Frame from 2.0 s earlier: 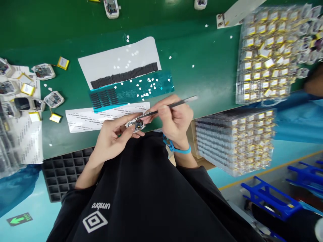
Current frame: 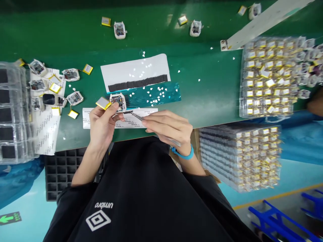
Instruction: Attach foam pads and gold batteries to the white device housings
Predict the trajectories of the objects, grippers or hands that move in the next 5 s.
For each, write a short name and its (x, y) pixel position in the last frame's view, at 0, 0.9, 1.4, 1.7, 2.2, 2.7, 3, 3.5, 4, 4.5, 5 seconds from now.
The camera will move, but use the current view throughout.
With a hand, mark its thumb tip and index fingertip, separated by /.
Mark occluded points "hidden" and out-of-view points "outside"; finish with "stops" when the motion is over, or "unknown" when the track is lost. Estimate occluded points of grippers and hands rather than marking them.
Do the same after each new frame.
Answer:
metal tweezers: (154, 129) (150, 129) (170, 128) (180, 131) (168, 128) (171, 113) (168, 122) (150, 119) (144, 128) (146, 127) (145, 131)
white housing with gold battery: (118, 102) (126, 104) (132, 106) (72, 41) (51, 26) stops
white housing with gold battery: (120, 30) (120, 30) (120, 30) (120, 30) (102, 5) (174, 105) (157, 108) (134, 115) (130, 122) (131, 120) (133, 122)
left hand: (121, 102)/(116, 106) (133, 106)/(126, 105) (139, 114)/(128, 105) (86, 52)/(70, 44) (117, 32)/(100, 21) (164, 99)/(153, 95) (159, 105)/(147, 102) (139, 114)/(136, 110) (139, 118)/(138, 118) (138, 117)/(131, 115) (137, 120)/(131, 120)
right hand: (144, 129)/(137, 127) (141, 127)/(137, 123) (156, 125)/(148, 122) (169, 128)/(164, 125) (161, 124)/(151, 123) (157, 107)/(159, 96) (154, 110)/(151, 105) (148, 111)/(138, 111) (152, 114)/(138, 113) (148, 117)/(138, 113) (144, 119)/(136, 114)

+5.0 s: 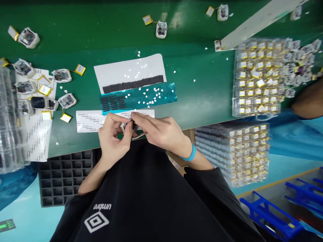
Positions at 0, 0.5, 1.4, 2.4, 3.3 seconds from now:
metal tweezers: (141, 134) (172, 115) (173, 117) (170, 112) (166, 110)
white housing with gold battery: (130, 126) (141, 126) (145, 123) (145, 127) (144, 128)
left hand: (134, 123)/(128, 124) (143, 125)/(146, 123) (146, 123)/(149, 121) (151, 134)/(153, 119) (147, 135)/(152, 120)
right hand: (140, 123)/(132, 117) (167, 105)/(152, 119) (177, 110)/(166, 117) (166, 106)/(159, 114) (162, 104)/(158, 114)

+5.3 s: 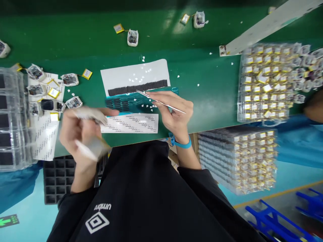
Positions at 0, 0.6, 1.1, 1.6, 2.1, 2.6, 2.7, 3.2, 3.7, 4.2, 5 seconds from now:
metal tweezers: (161, 103) (155, 130) (146, 134) (148, 135) (154, 132) (165, 130) (164, 128) (173, 116) (154, 131) (140, 152) (157, 128)
white housing with gold battery: (92, 116) (121, 107) (116, 107) (122, 111) (123, 109) (75, 43) (75, 43) (69, 43) stops
white housing with gold battery: (133, 38) (133, 38) (133, 38) (133, 38) (133, 38) (133, 38) (133, 38) (126, 41) (137, 130) (120, 133) (130, 128)
left hand: (98, 111)/(102, 114) (121, 104)/(118, 110) (121, 103)/(111, 113) (127, 109)/(118, 116) (128, 110)/(120, 102) (88, 36)/(80, 37) (99, 44)/(92, 35) (123, 50)/(108, 40) (137, 122)/(127, 115) (124, 125)/(129, 117) (128, 123)/(140, 117)
right hand: (154, 102)/(148, 99) (148, 126)/(139, 125) (141, 127)/(130, 131) (142, 130)/(133, 134) (146, 127)/(138, 125) (157, 125)/(151, 120) (155, 125)/(149, 120) (173, 112)/(163, 101) (140, 120)/(138, 121) (141, 130)/(127, 127) (138, 120)/(138, 119)

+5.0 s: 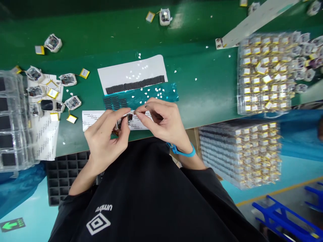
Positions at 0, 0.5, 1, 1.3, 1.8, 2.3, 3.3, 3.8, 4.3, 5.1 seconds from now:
metal tweezers: (154, 121) (144, 128) (141, 139) (155, 130) (177, 117) (178, 123) (178, 112) (173, 111) (166, 113) (138, 99)
white housing with gold battery: (125, 120) (124, 118) (120, 119) (127, 125) (141, 125) (142, 120) (149, 120) (145, 120) (140, 124) (124, 109)
left hand: (125, 118)/(136, 111) (126, 117)/(129, 109) (126, 118)/(126, 119) (126, 125)/(130, 125) (144, 123)/(147, 121) (144, 120)/(144, 117) (151, 127)/(154, 111) (149, 127)/(149, 112) (141, 125)/(145, 119) (123, 110)/(127, 108)
right hand: (135, 114)/(134, 113) (148, 109)/(134, 113) (141, 120)/(127, 115) (130, 119)/(130, 120) (174, 107)/(154, 119) (172, 118)/(165, 122) (171, 107)/(164, 114) (165, 107)/(161, 114) (157, 112)/(152, 118) (132, 98)/(128, 99)

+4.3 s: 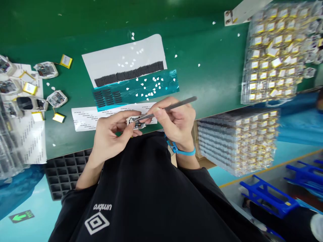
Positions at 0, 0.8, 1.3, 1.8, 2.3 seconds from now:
metal tweezers: (167, 109) (132, 91) (157, 79) (151, 126) (147, 133)
white housing with gold battery: (136, 122) (118, 105) (109, 125) (109, 101) (113, 106)
left hand: (138, 124)/(141, 116) (116, 106)/(121, 103) (109, 116)/(114, 113) (115, 102)/(108, 108) (118, 107)/(108, 114)
right hand: (156, 109)/(150, 115) (126, 91)/(121, 93) (150, 80)/(138, 76) (140, 123)/(132, 122) (134, 129)/(130, 129)

